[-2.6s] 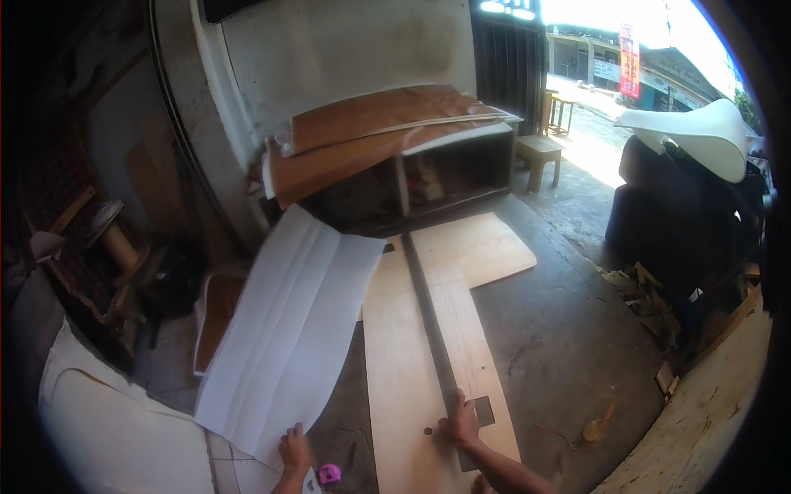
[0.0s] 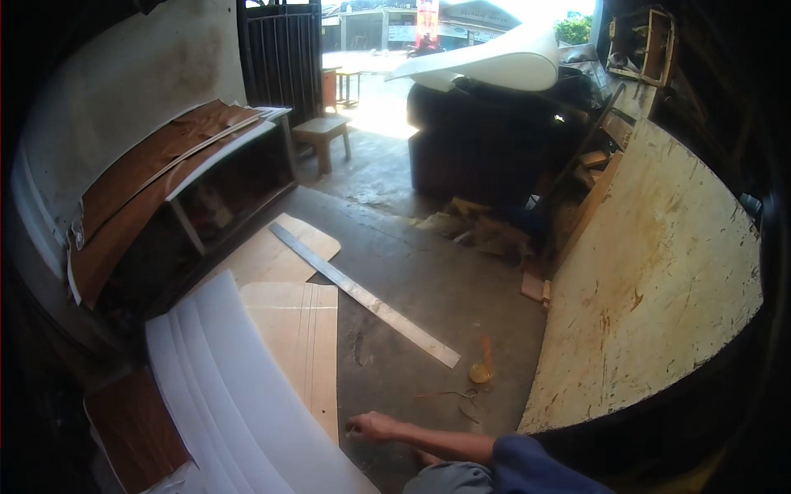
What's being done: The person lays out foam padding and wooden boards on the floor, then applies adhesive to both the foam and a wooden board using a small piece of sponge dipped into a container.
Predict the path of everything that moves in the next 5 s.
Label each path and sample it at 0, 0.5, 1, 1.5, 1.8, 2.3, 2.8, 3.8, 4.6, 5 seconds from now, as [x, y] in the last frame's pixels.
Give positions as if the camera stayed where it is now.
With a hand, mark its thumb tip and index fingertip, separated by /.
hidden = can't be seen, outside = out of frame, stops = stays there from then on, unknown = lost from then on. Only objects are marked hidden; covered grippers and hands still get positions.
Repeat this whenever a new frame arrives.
white foam sheet: [235, 401] [190, 346] [190, 346] [190, 346] [190, 346] [190, 346] [190, 346] [237, 416] [186, 425] [186, 425]
plywood panel with pencil lines: [299, 352] [299, 352] [299, 352] [299, 352] [299, 352] [299, 352] [299, 352] [299, 352] [283, 402] [287, 404]
small yellow sponge piece: hidden hidden hidden [454, 201] [459, 196] [431, 309] [317, 422] [334, 457] [479, 372] [482, 374]
left hand: outside/[175, 493] [399, 299]/[392, 289] [416, 277]/[400, 269] [420, 273]/[401, 265] [419, 277]/[402, 269] [420, 301]/[420, 303] [310, 426]/[308, 429] outside/[198, 491] [340, 468]/[317, 457] [343, 486]/[323, 474]
right hand: [350, 436]/[349, 429] [494, 263]/[490, 266] [459, 212]/[461, 211] [457, 204]/[460, 200] [460, 187]/[459, 186] [430, 306]/[428, 302] [306, 407]/[304, 411] [321, 461]/[337, 457] [401, 460]/[409, 447] [395, 456]/[410, 446]

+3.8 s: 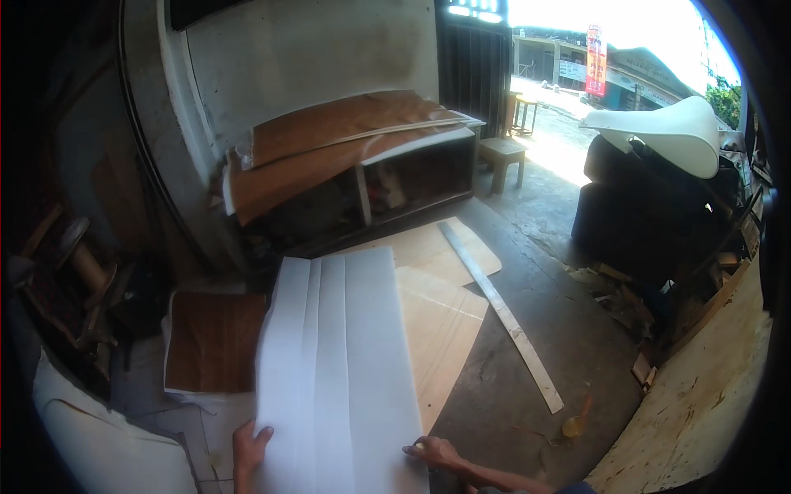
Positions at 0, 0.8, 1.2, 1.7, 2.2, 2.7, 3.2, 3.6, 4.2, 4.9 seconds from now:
white foam sheet: [336, 377] [278, 363] stops
plywood panel with pencil lines: [430, 346] [390, 382] [398, 386] stops
small yellow sponge piece: [418, 450] [573, 425] [576, 428] [477, 434] hidden hidden hidden [451, 442] [424, 450] [417, 462]
clear cup of yellow adhesive: [572, 427] [572, 427] [572, 427] [572, 427] [572, 427] [572, 427] [569, 424] [429, 446] [389, 455] [411, 465]
left hand: [269, 431]/[266, 424] [414, 461]/[400, 443] [405, 478]/[395, 459] outside outside outside/[330, 484] outside [391, 441]/[410, 439] [372, 437]/[393, 435] [399, 445]/[416, 449]
right hand: [407, 448]/[418, 450] [466, 477]/[476, 469] [467, 471]/[479, 468] [474, 439]/[478, 433] [467, 471]/[481, 467] [469, 471]/[482, 467] [464, 475]/[476, 469] [446, 452]/[446, 421] [429, 462]/[421, 439] [430, 469]/[420, 464]

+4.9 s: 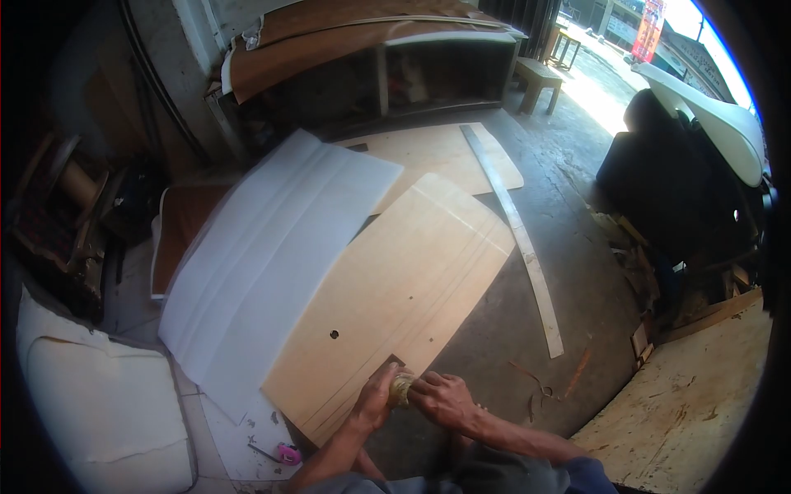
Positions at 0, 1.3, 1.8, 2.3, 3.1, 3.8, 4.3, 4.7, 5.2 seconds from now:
plywood panel with pencil lines: [392, 299] [392, 299] [392, 299] [392, 299] [392, 299] [392, 299] [392, 299] [404, 289] [438, 256]
small yellow sponge piece: [408, 390] [503, 225] [499, 220] [480, 246] [405, 337] [358, 367] [379, 382] [465, 273] [461, 282]
clear cup of yellow adhesive: [399, 389] [375, 338] [371, 329] [367, 340] [359, 348] [351, 349] [331, 362] [308, 397] [370, 375]
left hand: [390, 366]/[408, 373] [341, 353]/[359, 354] [332, 353]/[352, 355] [331, 359]/[350, 360] [324, 362]/[344, 365] [329, 355]/[348, 357] [301, 370]/[317, 371] [276, 402]/[290, 402] [340, 374]/[356, 376]
right hand: [421, 401]/[410, 393] [504, 226]/[504, 222] [501, 226]/[502, 217] [484, 250]/[482, 245] [413, 343]/[407, 336] [371, 375]/[356, 370] [387, 374]/[376, 378] [470, 272]/[468, 271] [466, 286]/[465, 280]

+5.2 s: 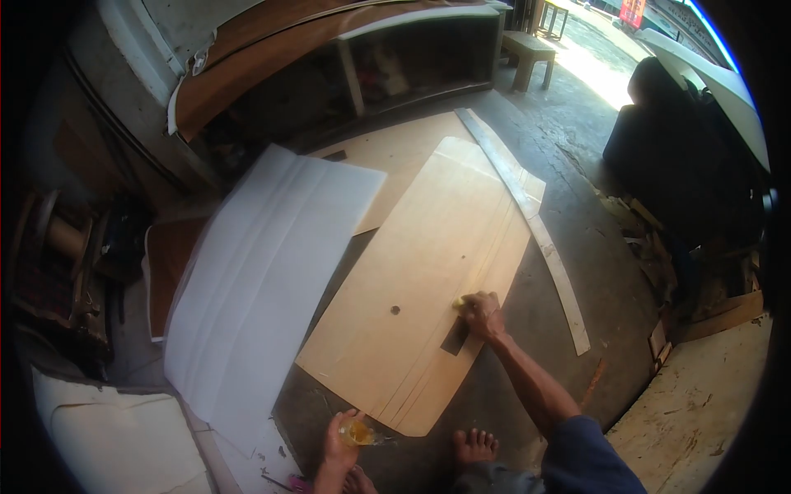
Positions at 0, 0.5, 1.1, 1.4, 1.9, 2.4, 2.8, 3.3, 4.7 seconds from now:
small yellow sponge piece: [460, 304] [435, 345] [395, 417] [401, 412] [386, 426] [366, 455] [477, 278] [441, 328] [430, 348]
clear cup of yellow adhesive: [357, 431] [358, 435] [355, 433] [356, 432] [342, 429] [351, 434] [352, 445] [344, 439] [331, 443]
left hand: [337, 413]/[353, 413] [338, 416]/[356, 414] [336, 415]/[355, 413] [339, 414]/[357, 412] [321, 410]/[341, 410] [327, 414]/[343, 416] [329, 429]/[343, 430] [323, 424]/[341, 427] [309, 431]/[324, 431]
right hand: [465, 308]/[463, 300] [442, 353]/[439, 345] [405, 421]/[397, 414] [410, 420]/[401, 410] [395, 428]/[387, 420] [373, 453]/[369, 453] [481, 279]/[482, 273] [446, 332]/[444, 325] [442, 347]/[436, 340]

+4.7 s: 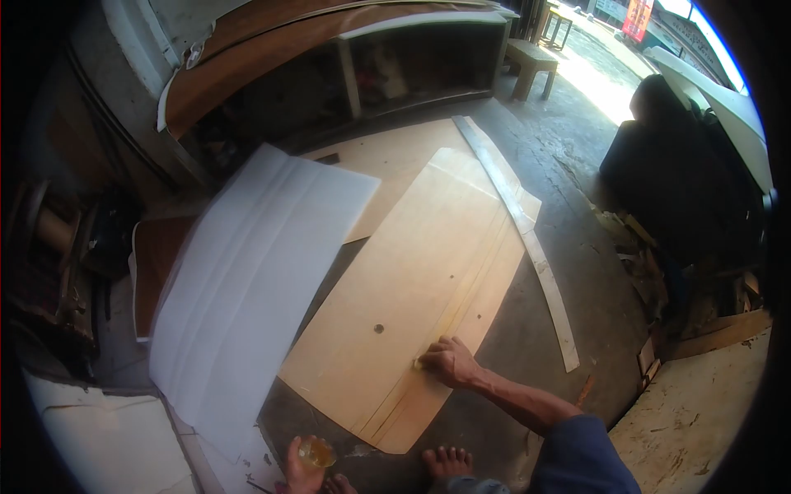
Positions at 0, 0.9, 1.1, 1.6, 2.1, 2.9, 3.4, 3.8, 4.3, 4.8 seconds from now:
long metal ruler: [530, 237] [554, 213] [566, 201] stops
plywood panel with pencil lines: [414, 294] [417, 290] [417, 290] [410, 299] [410, 299] [410, 299] [410, 299] [410, 299] [426, 279] [469, 274]
small yellow sponge piece: [419, 363] [535, 251] [496, 226] [412, 354] [318, 440] hidden hidden hidden [454, 371] [521, 381]
clear cup of yellow adhesive: [316, 453] [339, 439] [329, 441] [297, 440] [307, 431] hidden hidden hidden [312, 426] [350, 443]
left hand: [294, 441]/[310, 442] [326, 411]/[334, 404] [318, 412]/[329, 409] [278, 418]/[298, 415] [281, 416]/[301, 414] unknown
right hand: [430, 362]/[424, 355] [537, 254]/[537, 247] [498, 228]/[497, 224] [421, 356]/[416, 349] [336, 443]/[322, 433] unknown

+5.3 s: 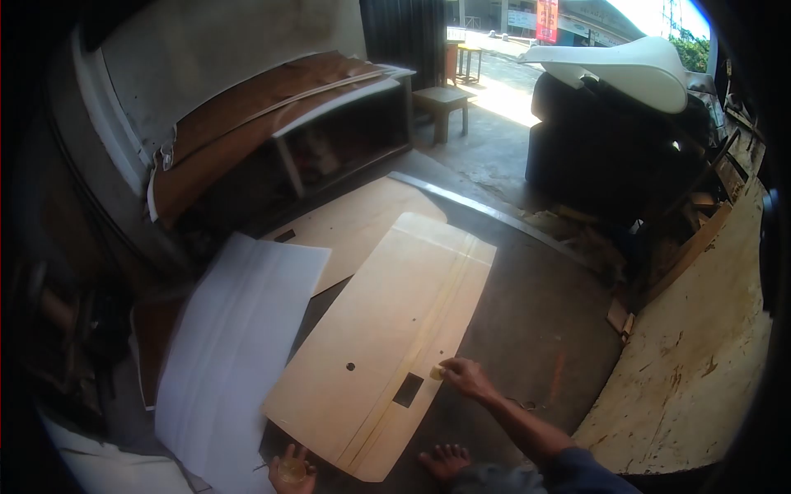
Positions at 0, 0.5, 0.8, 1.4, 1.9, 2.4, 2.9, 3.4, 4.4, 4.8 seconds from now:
plywood panel with pencil lines: [386, 336] [380, 350] [380, 350] [380, 350] [380, 350] [380, 350] [380, 350] [380, 350] [407, 313] [504, 271]
small yellow sponge piece: [438, 372] [427, 342] [422, 349] [326, 444] [371, 447] [474, 275] [392, 394] [353, 458] [445, 368] [564, 307]
clear cup of yellow adhesive: [293, 472] [298, 480] [302, 476] [324, 451] [327, 445] [314, 462] [319, 465] [307, 486] [322, 464] [297, 425]
left hand: [271, 455]/[290, 443] [276, 467]/[291, 455] [279, 463]/[294, 453] [302, 438]/[319, 435] [306, 433]/[318, 431] [295, 449]/[310, 449] [299, 454]/[311, 454] [282, 477]/[294, 473] [299, 437]/[323, 429] [280, 418]/[295, 411]
right hand: [441, 371]/[440, 366] [425, 348]/[424, 344] [428, 350]/[426, 349] [349, 439]/[335, 435] [375, 438]/[372, 442] [476, 274]/[476, 271] [406, 393]/[403, 387] [359, 463]/[355, 458] [452, 368]/[449, 365] [565, 303]/[561, 300]

